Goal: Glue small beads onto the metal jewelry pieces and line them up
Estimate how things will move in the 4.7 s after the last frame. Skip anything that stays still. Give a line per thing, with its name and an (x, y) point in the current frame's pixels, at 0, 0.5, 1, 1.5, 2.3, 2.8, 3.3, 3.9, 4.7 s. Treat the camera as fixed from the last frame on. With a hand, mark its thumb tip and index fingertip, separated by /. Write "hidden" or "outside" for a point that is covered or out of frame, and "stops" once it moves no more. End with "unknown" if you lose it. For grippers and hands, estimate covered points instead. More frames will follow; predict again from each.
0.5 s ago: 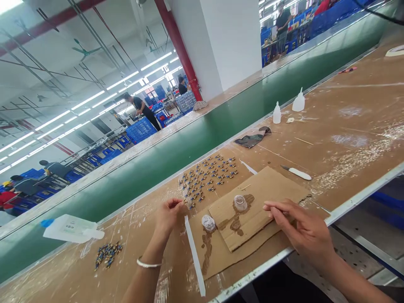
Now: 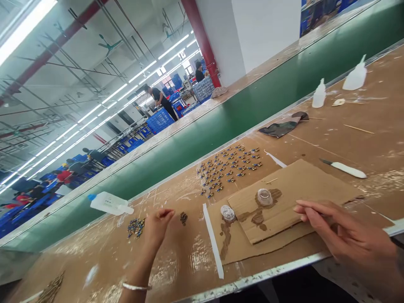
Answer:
thin wooden glue toothpick: hidden hidden hidden hidden hidden hidden hidden (302, 195) (313, 190)
small gold and blue jewelry piece: hidden hidden hidden hidden hidden hidden (143, 236) (263, 200) (274, 185)
left hand: (175, 211)/(176, 213) (180, 221)/(183, 222) (193, 262)/(201, 258) (190, 275)/(199, 260) (179, 270)/(183, 255) (132, 234)/(130, 232) (143, 238)/(140, 236) (262, 204)/(260, 202) (277, 186)/(268, 187)
right hand: (305, 212)/(297, 204) (302, 212)/(295, 203) (300, 213)/(292, 207) (298, 214)/(292, 205) (296, 213)/(292, 207) unknown

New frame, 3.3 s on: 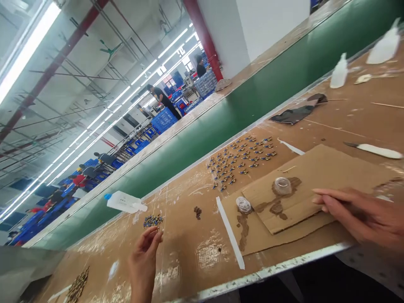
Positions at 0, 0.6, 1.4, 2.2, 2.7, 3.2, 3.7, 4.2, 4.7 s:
thin wooden glue toothpick: hidden (330, 179) (344, 173) (350, 171) (352, 173) hidden hidden hidden hidden
small gold and blue jewelry piece: (160, 229) (285, 188) (294, 172) (298, 173) (268, 179) (216, 247) (221, 246) (221, 246) (224, 245)
left hand: (161, 231)/(157, 229) (284, 191)/(281, 190) (299, 172)/(288, 175) (303, 173)/(292, 177) (273, 182)/(258, 181) (219, 249)/(210, 250) (223, 249)/(215, 251) (223, 247)/(216, 250) (225, 246)/(219, 250)

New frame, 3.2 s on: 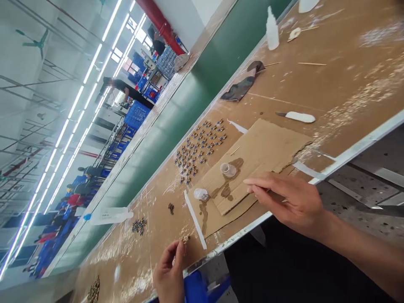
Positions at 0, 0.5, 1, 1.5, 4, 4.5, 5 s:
small gold and blue jewelry piece: (183, 241) (187, 239) (188, 238) (190, 237) (175, 178) hidden hidden
left hand: (183, 243)/(180, 244) (187, 242)/(185, 243) (188, 240)/(186, 242) (189, 239)/(187, 242) (171, 175)/(172, 177) (167, 218)/(170, 217) (169, 218)/(174, 216)
right hand: (256, 187)/(246, 183) (251, 189)/(241, 184) (253, 187)/(242, 185) (253, 188)/(242, 185) (255, 179)/(248, 170) unknown

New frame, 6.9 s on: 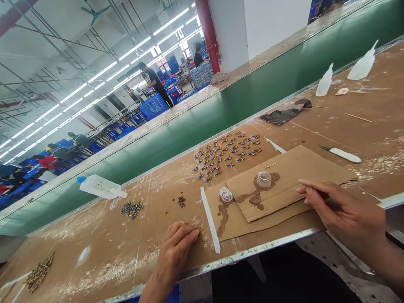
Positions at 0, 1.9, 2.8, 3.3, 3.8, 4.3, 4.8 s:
thin wooden glue toothpick: hidden hidden (307, 171) (308, 168) (310, 166) (317, 167) hidden
small gold and blue jewelry piece: hidden (132, 228) (258, 174) (266, 168) (269, 166) (257, 175) (193, 234)
left hand: (193, 240)/(201, 237) (133, 226)/(132, 230) (262, 176)/(248, 175) (269, 169)/(258, 170) (273, 167)/(262, 169) (261, 176)/(245, 175) (196, 239)/(188, 236)
right hand: (309, 190)/(300, 181) (304, 192)/(298, 181) (325, 182)/(311, 174) (329, 180)/(314, 174) (332, 179)/(317, 174) (336, 180)/(322, 173) (317, 188)/(309, 180)

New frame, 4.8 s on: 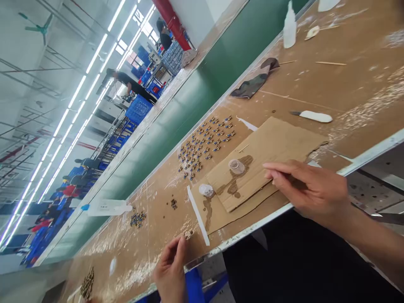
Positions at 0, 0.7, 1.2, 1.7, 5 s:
small gold and blue jewelry piece: (184, 237) (190, 233) (190, 234) (191, 233) (217, 275)
right hand: (275, 173)/(265, 167) (272, 174)/(264, 167) (271, 174)/(264, 166) (272, 173)/(265, 166) (226, 277)/(219, 272)

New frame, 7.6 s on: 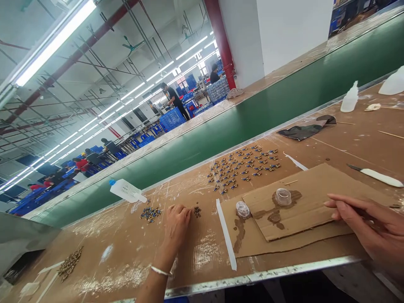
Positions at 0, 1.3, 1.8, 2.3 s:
left hand: (191, 213)/(193, 217) (158, 234)/(160, 234) (155, 221)/(151, 221) (152, 225)/(151, 227)

